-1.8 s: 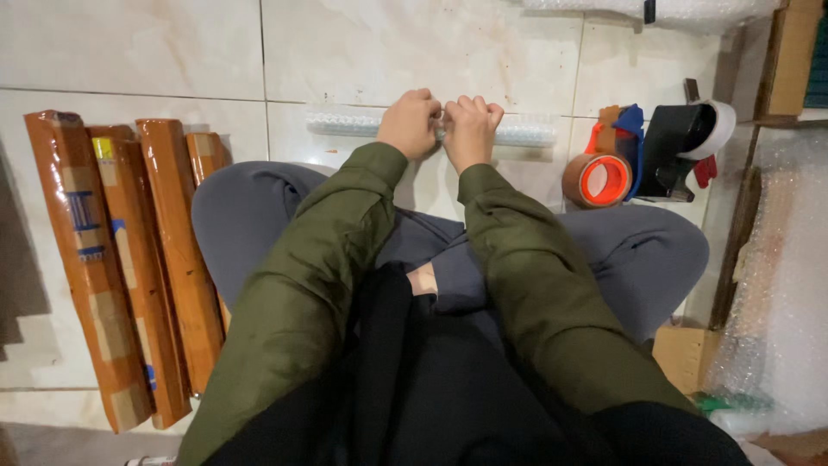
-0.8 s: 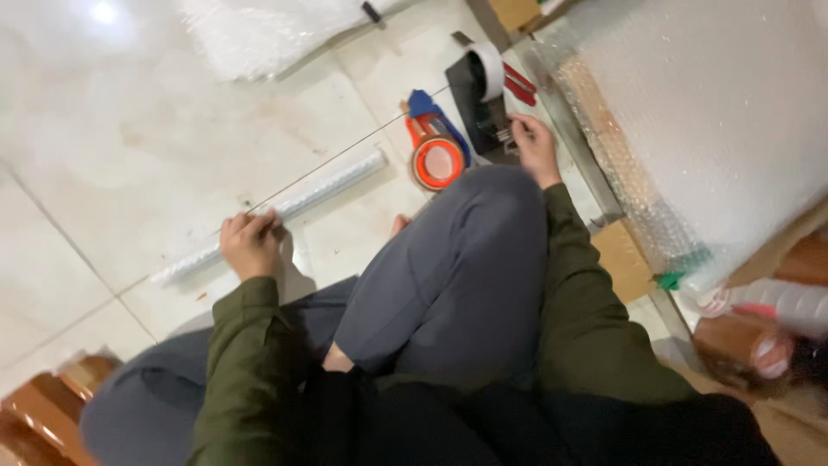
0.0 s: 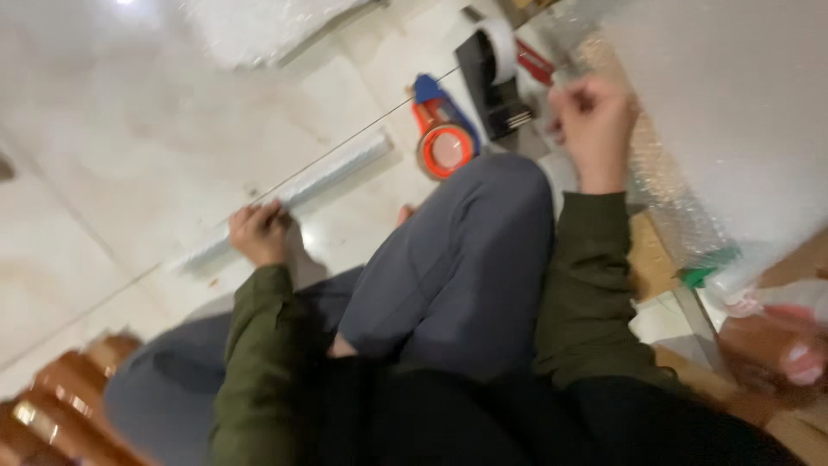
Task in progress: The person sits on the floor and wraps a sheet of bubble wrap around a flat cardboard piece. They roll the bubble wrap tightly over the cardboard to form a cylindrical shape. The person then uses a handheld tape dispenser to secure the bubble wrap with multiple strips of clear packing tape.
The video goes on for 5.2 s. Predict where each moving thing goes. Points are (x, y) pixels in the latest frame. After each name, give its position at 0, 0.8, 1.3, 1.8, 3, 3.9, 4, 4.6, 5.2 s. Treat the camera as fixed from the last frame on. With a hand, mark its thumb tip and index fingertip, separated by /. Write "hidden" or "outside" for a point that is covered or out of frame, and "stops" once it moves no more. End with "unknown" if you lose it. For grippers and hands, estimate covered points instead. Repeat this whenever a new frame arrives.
bubble-wrapped rod: (287, 203) (279, 198) (261, 203) (260, 207) (266, 212) (256, 219) (254, 215) (257, 212) (277, 192)
left hand: (280, 210)/(277, 204) (277, 200)/(270, 209) (275, 206)/(257, 192) (303, 187)/(294, 175) (306, 188)/(316, 182) (297, 192)/(315, 184) (302, 196)/(317, 189) (302, 177)/(304, 178) (274, 192)/(262, 154)
right hand: (556, 90)/(552, 100) (271, 201)/(296, 200) (304, 172)/(293, 150) (318, 166)/(318, 165) (528, 108)/(532, 112) (322, 155)/(318, 160) (310, 169)/(318, 168) (319, 174)/(338, 170) (318, 150)/(315, 148)

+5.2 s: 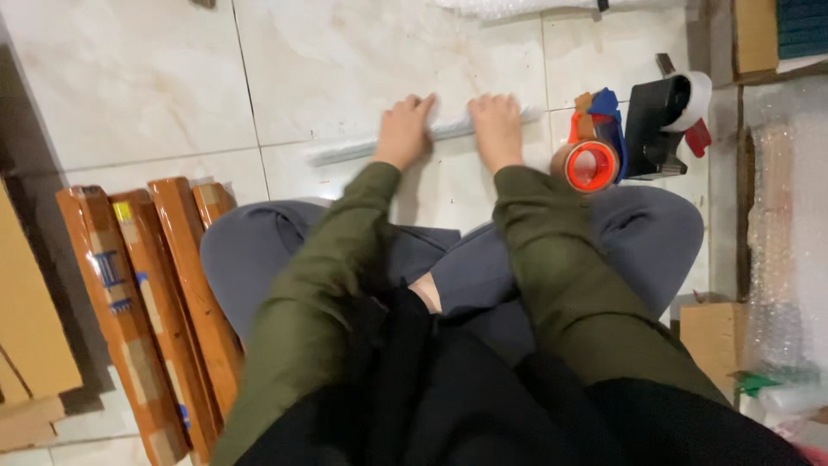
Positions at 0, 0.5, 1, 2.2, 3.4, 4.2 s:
bubble-wrapped rod: (424, 135) (452, 119) (483, 119) (477, 123) (442, 129) (463, 118)
left hand: (423, 134)/(432, 96) (373, 142)/(377, 146) (391, 151)/(398, 149) (390, 160)/(393, 151) (354, 150)/(355, 145) (385, 146)/(380, 120)
right hand: (480, 115)/(477, 113) (526, 99)/(521, 52) (723, 132)/(724, 126) (689, 186)/(686, 188) (368, 141)/(397, 147) (468, 154)/(473, 138)

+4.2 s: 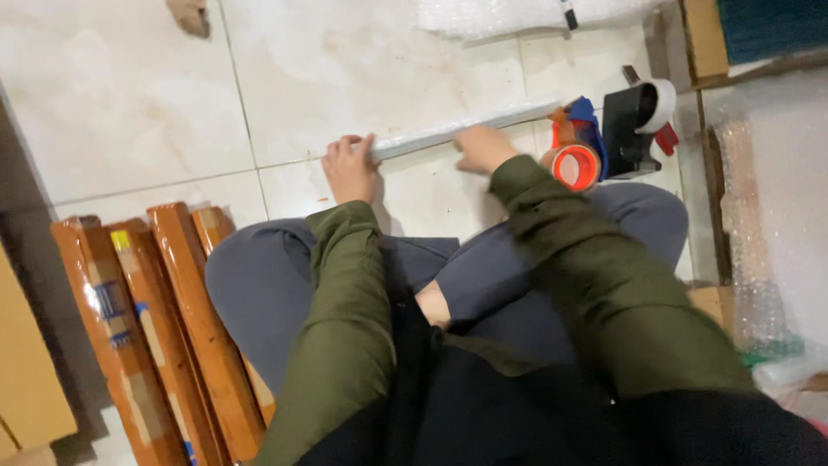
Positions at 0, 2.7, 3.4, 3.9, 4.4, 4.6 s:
bubble-wrapped rod: (450, 133) hidden hidden (443, 119) stops
right hand: (458, 166)/(461, 151) outside outside outside outside outside

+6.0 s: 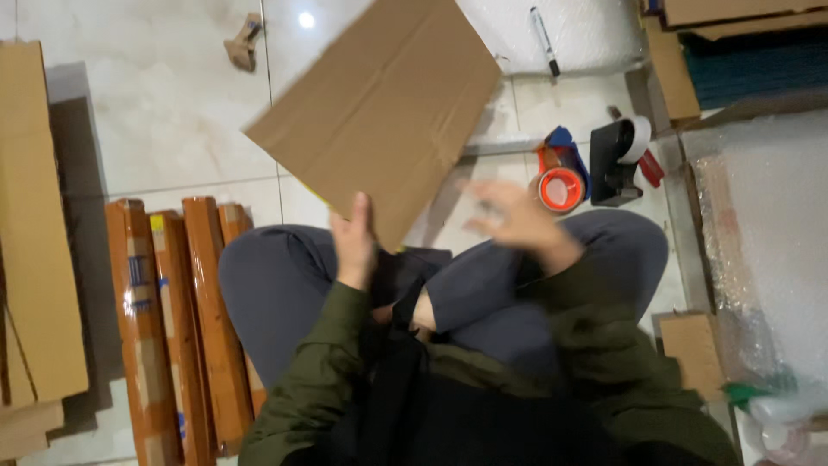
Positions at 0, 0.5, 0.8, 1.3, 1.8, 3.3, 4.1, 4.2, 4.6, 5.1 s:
bubble-wrapped rod: (468, 150) hidden hidden hidden hidden (483, 217) (420, 176) stops
brown cardboard sheet: (382, 110) (408, 98) (422, 85) (413, 114) (405, 112) (421, 131) (415, 146) stops
orange and blue handheld tape dispenser: (560, 173) (560, 173) (561, 179) (560, 175) (638, 178) (635, 220) stops
left hand: (359, 192)/(348, 183) (278, 143)/(268, 132) (302, 124)/(299, 114) (427, 179)/(424, 137) (404, 167)/(428, 142) (425, 188)/(433, 177) (417, 199)/(419, 166) stops
right hand: (473, 229)/(466, 192) (556, 183)/(578, 149) (568, 184)/(592, 157) (577, 179)/(583, 168) (673, 182)/(676, 173) (516, 218)/(488, 207) (545, 169)/(545, 157) (540, 172)/(537, 169) (560, 182)/(565, 178) (540, 193)/(542, 191)

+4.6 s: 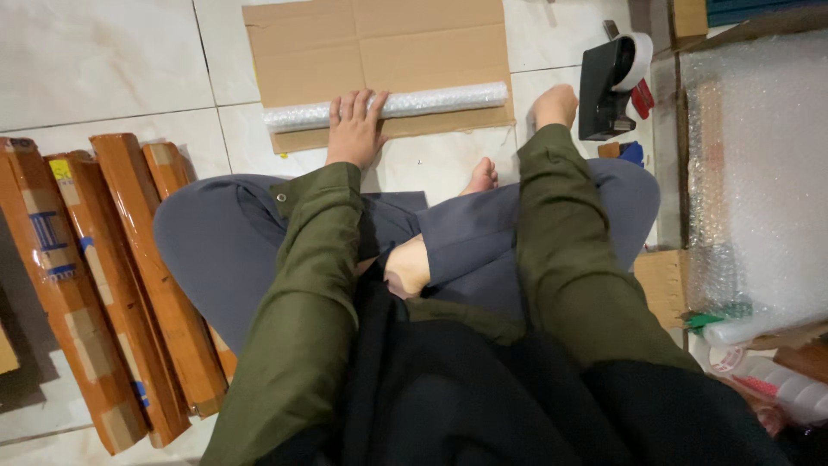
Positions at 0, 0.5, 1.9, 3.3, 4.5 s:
bubble-wrapped rod: (387, 106) (388, 106) (395, 115) (397, 114) (400, 130)
brown cardboard sheet: (379, 67) (379, 67) (379, 67) (388, 71) (393, 80)
left hand: (385, 136)/(383, 93) (386, 135)/(387, 94) (398, 139)/(404, 129) (371, 131)/(359, 107) (375, 145)/(371, 122)
right hand: (542, 110)/(548, 106) (521, 124)/(522, 121) (417, 128)/(410, 104) (405, 131)/(410, 104) (404, 139)/(411, 121)

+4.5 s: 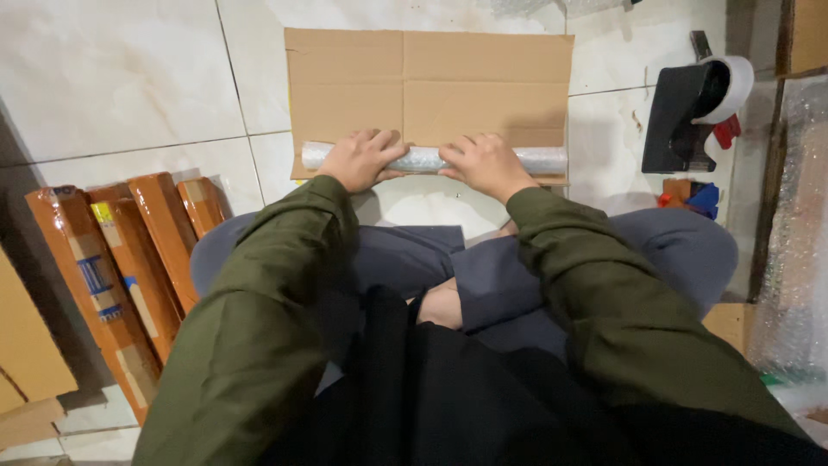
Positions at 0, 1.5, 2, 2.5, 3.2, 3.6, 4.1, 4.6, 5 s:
bubble-wrapped rod: (433, 159) (420, 141) (422, 136) (423, 125) (420, 120) (418, 111) (414, 111) hidden hidden
brown cardboard sheet: (428, 104) (419, 90) (421, 83) (421, 77) (419, 80) (417, 78) stops
left hand: (405, 175)/(402, 148) (405, 161)/(389, 133) (410, 154)/(397, 126) (410, 139)/(396, 117) (407, 129)/(391, 120) (406, 121)/(390, 105) (414, 152)/(411, 113) (415, 131)/(412, 103) (412, 134)/(410, 103)
right hand: (437, 171)/(446, 149) (435, 153)/(447, 134) (433, 148)/(449, 126) (433, 137)/(449, 123) (420, 140)/(445, 115) (420, 123)/(440, 109) (423, 122)/(441, 109) (429, 107)/(444, 104) (431, 129)/(438, 104)

